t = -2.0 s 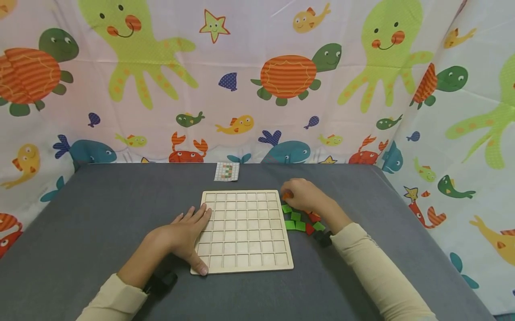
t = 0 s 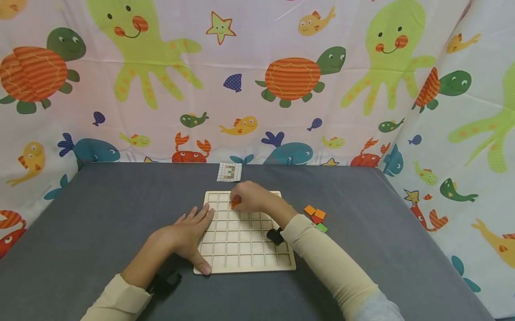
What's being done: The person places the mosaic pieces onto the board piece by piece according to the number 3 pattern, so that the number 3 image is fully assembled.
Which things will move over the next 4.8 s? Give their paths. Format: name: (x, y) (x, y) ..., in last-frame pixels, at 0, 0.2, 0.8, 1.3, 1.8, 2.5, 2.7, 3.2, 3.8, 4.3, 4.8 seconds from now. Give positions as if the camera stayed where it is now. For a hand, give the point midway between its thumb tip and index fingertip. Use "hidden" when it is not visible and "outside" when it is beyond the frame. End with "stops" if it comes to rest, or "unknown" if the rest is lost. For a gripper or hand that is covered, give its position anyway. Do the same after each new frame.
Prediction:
green square tile: (322, 228) (322, 228) (322, 228) (322, 228) (322, 228) (320, 228) (321, 227) (321, 226) (310, 216) (300, 211) (293, 207)
right hand: (236, 206) (234, 206) (233, 206) (263, 197) (297, 213) (326, 228) (326, 227) (323, 225) (312, 216) (301, 211) (294, 208)

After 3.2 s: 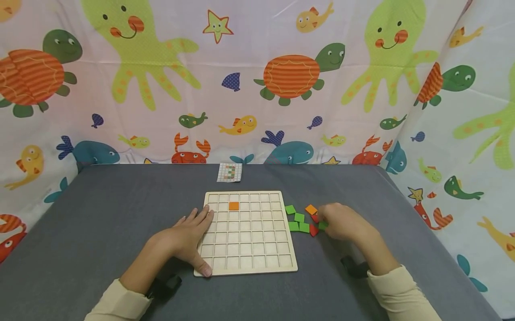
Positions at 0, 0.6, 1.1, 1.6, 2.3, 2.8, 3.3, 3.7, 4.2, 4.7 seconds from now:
green square tile: (323, 226) (311, 216) (301, 211) (294, 207) (281, 206) (273, 206) (270, 205) (265, 204) (261, 204) (256, 204)
right hand: (325, 225) (313, 216) (302, 211) (295, 208) (282, 207) (274, 205) (270, 202) (265, 202) (261, 201) (257, 202)

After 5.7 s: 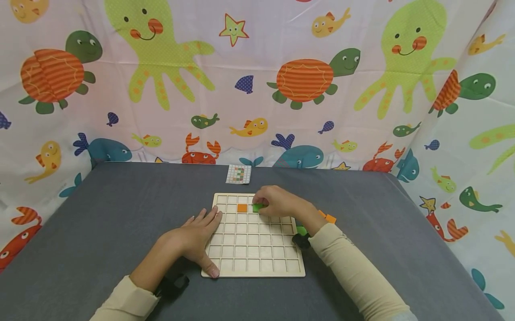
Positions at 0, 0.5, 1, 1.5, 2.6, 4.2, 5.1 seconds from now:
red rounded tile: hidden hidden hidden (326, 226) (326, 226) (314, 211) (305, 207)
right hand: (258, 208) (253, 209) (255, 210) (255, 210) (312, 216) (312, 213) (306, 209)

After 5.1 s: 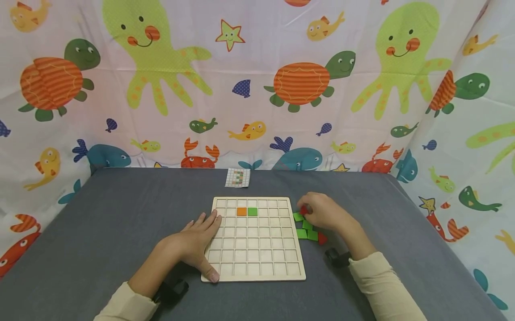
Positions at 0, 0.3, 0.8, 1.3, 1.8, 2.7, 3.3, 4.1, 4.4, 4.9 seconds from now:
red rounded tile: (304, 210) (299, 209) (289, 210) (282, 210) (277, 210) (266, 211) stops
right hand: (305, 211) (299, 210) (289, 210) (284, 212) (278, 212) (267, 212) (263, 211) (265, 213) (263, 218) (281, 217)

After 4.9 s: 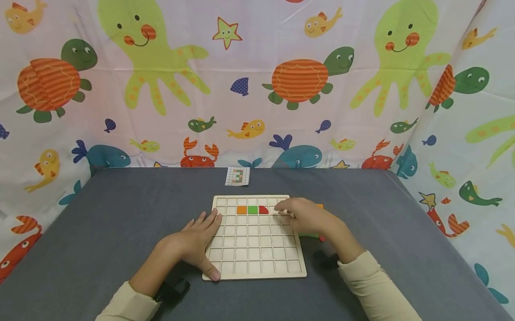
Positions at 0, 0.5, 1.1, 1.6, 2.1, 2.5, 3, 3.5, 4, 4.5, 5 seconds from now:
green square tile: hidden (298, 214) (298, 214) (295, 213) (290, 215) (282, 215) (272, 217) (266, 217) stops
right hand: (280, 215) (307, 208) (297, 215) (296, 216) (291, 217) (284, 218) (273, 219) (268, 221) (263, 218) (263, 221) (264, 222)

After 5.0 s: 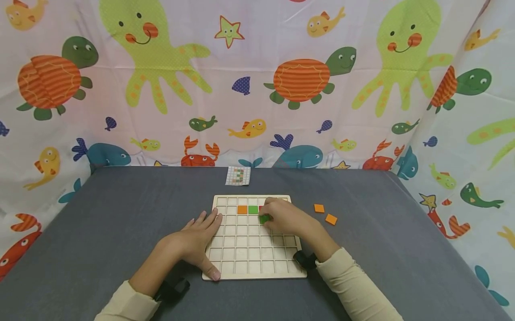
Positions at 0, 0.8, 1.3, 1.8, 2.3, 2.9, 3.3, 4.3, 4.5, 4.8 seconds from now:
orange square tile: (319, 208) (319, 208) (319, 208) (319, 208) (320, 211) (320, 215) (316, 216) (306, 216) (302, 216) (292, 218)
right hand: (264, 222) (275, 234) (281, 242) (313, 215) (319, 215) (319, 216) (316, 217) (306, 219) (302, 220) (291, 221)

